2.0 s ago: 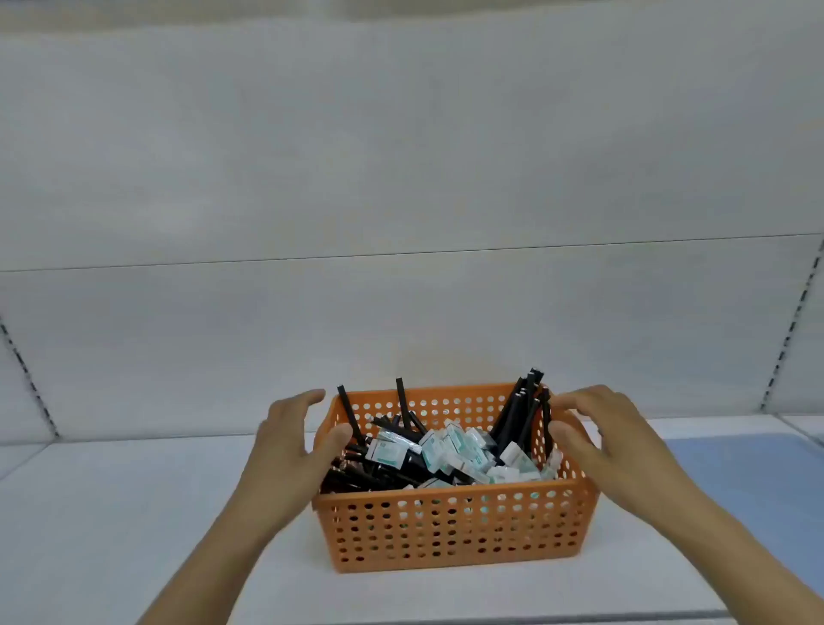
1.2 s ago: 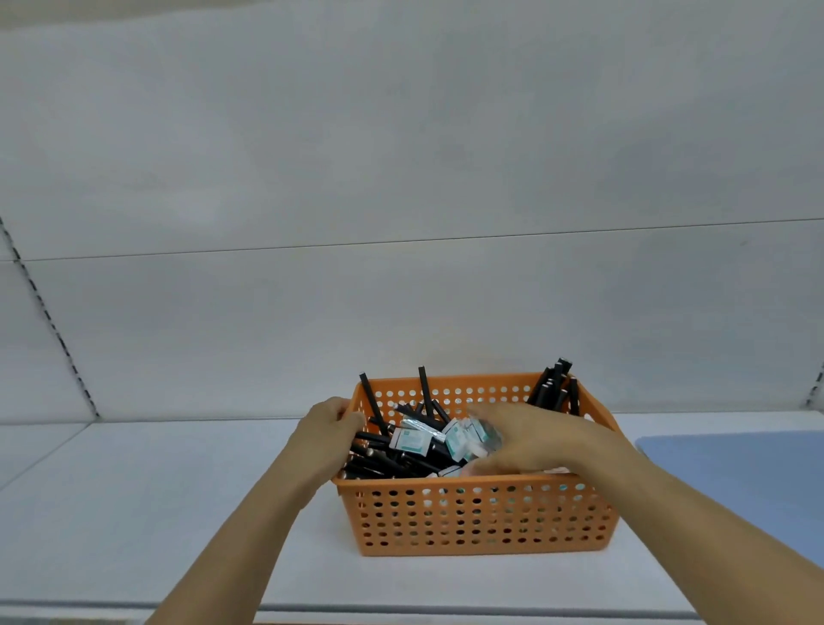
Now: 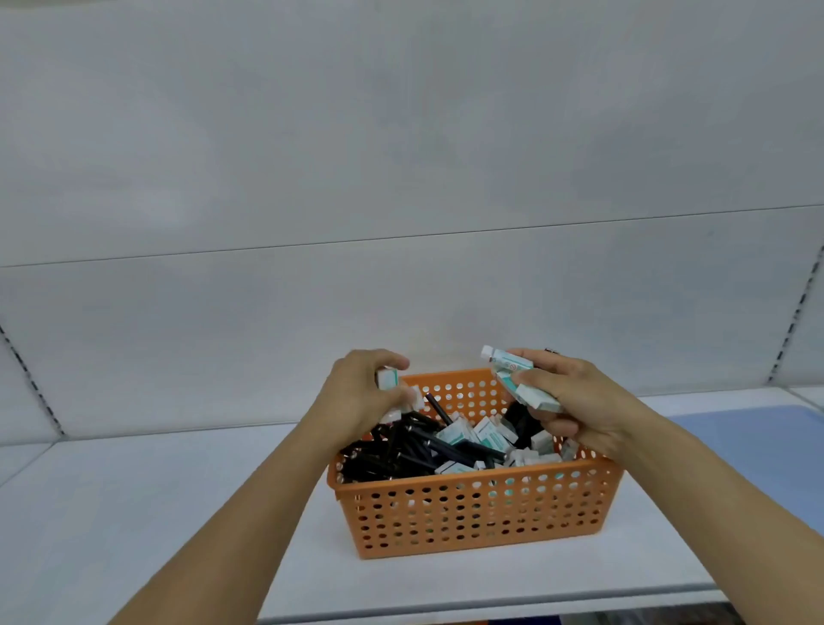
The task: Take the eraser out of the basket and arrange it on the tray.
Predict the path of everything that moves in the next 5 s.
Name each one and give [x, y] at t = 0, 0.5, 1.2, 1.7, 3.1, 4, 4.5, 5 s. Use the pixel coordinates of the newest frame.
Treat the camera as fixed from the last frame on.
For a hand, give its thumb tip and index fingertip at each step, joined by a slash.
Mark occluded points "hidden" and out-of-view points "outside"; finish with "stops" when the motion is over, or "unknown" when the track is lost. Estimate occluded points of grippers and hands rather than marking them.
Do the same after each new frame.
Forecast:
white and teal eraser: [389, 381] [509, 380] [756, 488] [750, 491] [684, 443] [665, 433] stops
white and teal eraser: [407, 401] [486, 394] [765, 527] [706, 476] [686, 458] [678, 447] stops
white and teal eraser: [507, 358] [583, 343] [770, 455] [730, 438] [723, 434] [712, 430] stops
white and teal eraser: [511, 384] [593, 375] [740, 440] outside outside [803, 495] [722, 464] hidden
white and teal eraser: [539, 398] [632, 392] [823, 508] [823, 508] [823, 508] outside [721, 464] hidden
left hand: [416, 388]/[412, 361] [500, 361]/[512, 359] [764, 478]/[739, 449] [733, 476]/[686, 449] [690, 461]/[684, 447] [785, 487]/[775, 467] [704, 463]/[693, 433] [499, 396]/[510, 383]
right hand: [514, 376]/[501, 354] [592, 366]/[568, 348] [784, 466]/[761, 441] [743, 426]/[721, 422] [736, 442]/[709, 422] outside [742, 468]/[738, 456] [603, 407]/[596, 405]

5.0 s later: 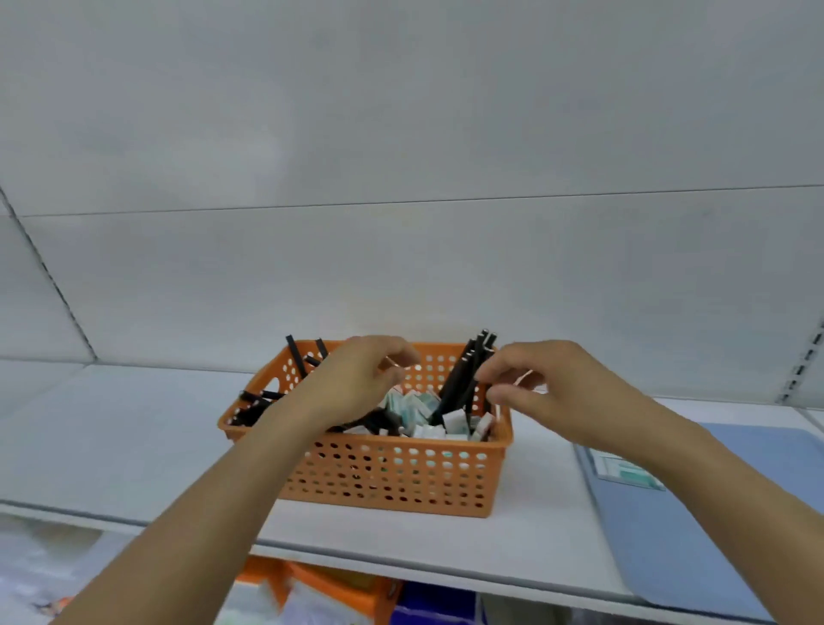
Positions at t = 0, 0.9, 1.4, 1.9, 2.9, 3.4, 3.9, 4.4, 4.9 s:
white and teal eraser: hidden hidden [384, 372] [366, 366] [437, 347] [725, 532] [714, 562] stops
white and teal eraser: hidden hidden [360, 343] [334, 343] [396, 335] [680, 497] [708, 525] [697, 525] [703, 501]
white and teal eraser: hidden hidden hidden hidden [487, 364] [752, 494] [761, 523] [765, 522] [769, 521]
left hand: [405, 369]/[423, 358] [414, 427]/[442, 408] [384, 356]/[384, 354] [362, 348]/[365, 348] [424, 336]/[428, 327] [714, 519]/[727, 511] [653, 500]/[674, 490] [646, 487]/[656, 478] [661, 488]/[659, 475]
right hand: [488, 392]/[477, 388] [425, 440]/[427, 432] [433, 419]/[437, 416] [428, 427]/[432, 428] [504, 359]/[495, 354] [776, 492]/[774, 488] [754, 522]/[733, 490] [717, 522]/[694, 499] [725, 486]/[708, 468]

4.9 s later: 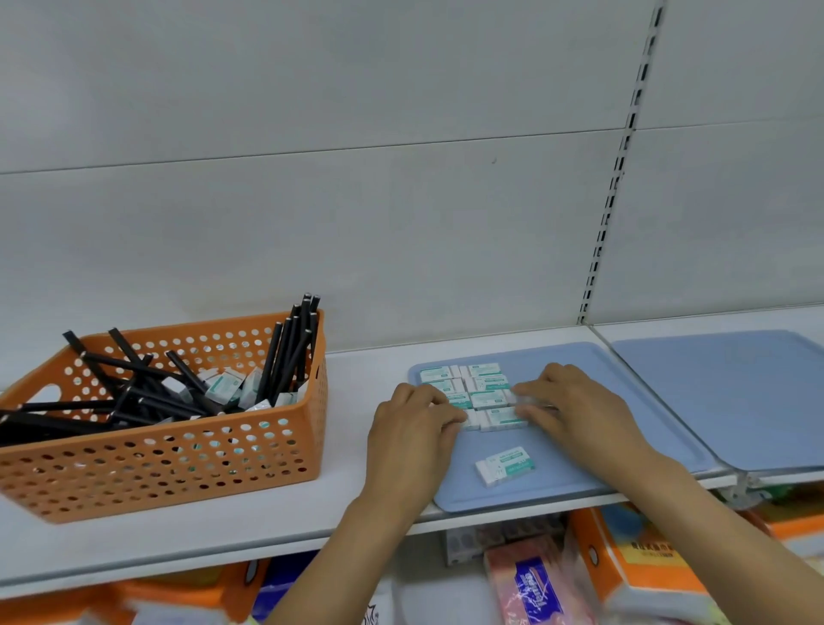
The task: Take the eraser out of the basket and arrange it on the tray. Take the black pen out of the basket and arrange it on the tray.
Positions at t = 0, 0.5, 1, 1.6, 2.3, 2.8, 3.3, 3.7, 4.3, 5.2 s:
white and teal eraser: [505, 465] [465, 453] [464, 440] stops
white and teal eraser: [554, 421] [556, 419] [520, 449] [512, 443] [503, 436] stops
white and teal eraser: [542, 399] [544, 397] [544, 397] [575, 403] [482, 469] [471, 461] hidden hidden hidden hidden
white and teal eraser: hidden hidden [578, 395] [604, 410] [518, 459] [499, 457] hidden hidden hidden hidden
bundle of black pens: [290, 349] [290, 349] [290, 349] [290, 349] [290, 349] [290, 349] [290, 349] [287, 357] [140, 291] [101, 367]
left hand: [465, 414]/[467, 402] [465, 454]/[462, 428] [456, 442]/[455, 425] [557, 400]/[561, 389] [467, 464]/[473, 453] [473, 461]/[458, 445] [155, 336]/[174, 323] [131, 342]/[149, 332] [123, 298]/[179, 304] [76, 317]/[108, 310]
right hand: [517, 400]/[509, 387] [552, 439]/[544, 429] [525, 448]/[510, 430] [606, 419]/[595, 384] [527, 468]/[512, 465] [509, 471]/[500, 461] [315, 376]/[295, 379] [278, 356]/[274, 353] [153, 313]/[152, 343] [285, 348]/[287, 335]

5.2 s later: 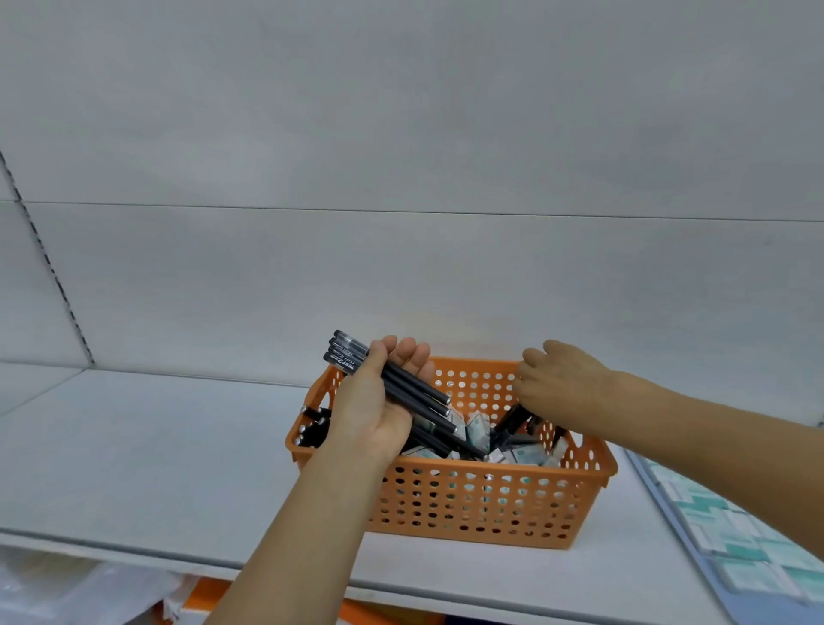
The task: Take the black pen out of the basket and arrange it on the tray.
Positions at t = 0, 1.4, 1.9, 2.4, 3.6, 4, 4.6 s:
bundle of black pens: [399, 390] [482, 362] [624, 326] outside outside outside outside
left hand: [383, 341]/[405, 338] [539, 358]/[530, 361] unknown
right hand: [526, 399]/[522, 385] [491, 295]/[459, 327] [565, 301]/[586, 302] [794, 528]/[800, 532] outside outside outside

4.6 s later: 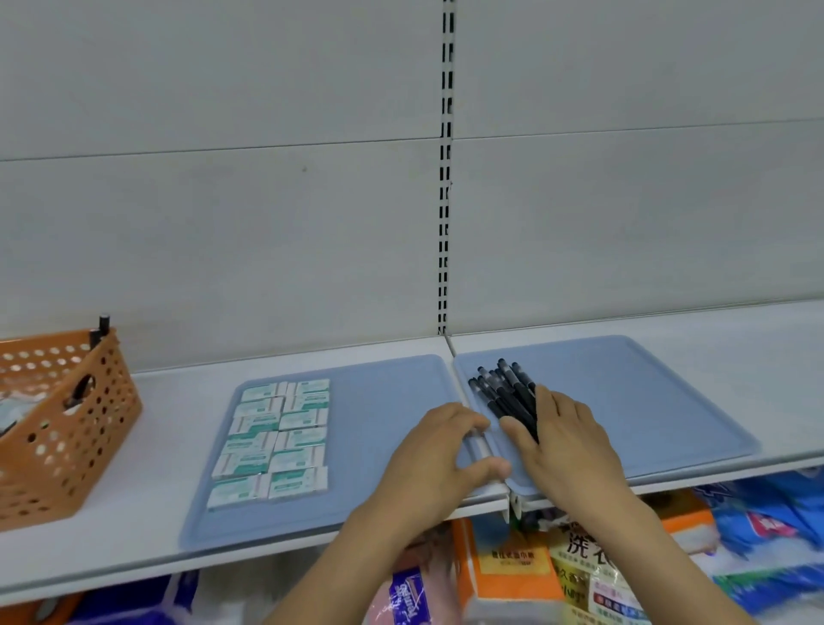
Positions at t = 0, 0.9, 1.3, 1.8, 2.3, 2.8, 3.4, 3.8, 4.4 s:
left hand: [514, 460]/[496, 419] outside outside outside outside outside outside outside outside
right hand: [508, 413]/[541, 378] outside outside outside outside outside outside outside outside

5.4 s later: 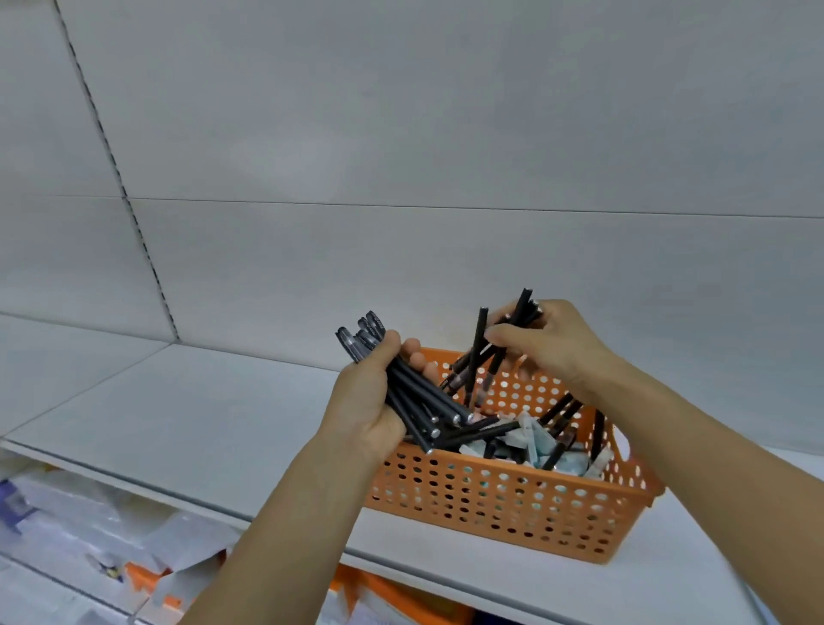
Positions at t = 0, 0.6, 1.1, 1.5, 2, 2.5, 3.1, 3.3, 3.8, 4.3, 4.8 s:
bundle of black pens: [402, 380] [460, 357] [503, 324] [603, 368] outside outside outside outside outside outside hidden
left hand: [404, 330]/[418, 344] [471, 316]/[477, 318] [547, 322]/[542, 316] unknown
right hand: [488, 333]/[485, 330] [479, 383]/[464, 348] [554, 288]/[503, 306] [544, 307]/[556, 303] [749, 458]/outside outside outside outside outside outside [522, 420]/[506, 400]

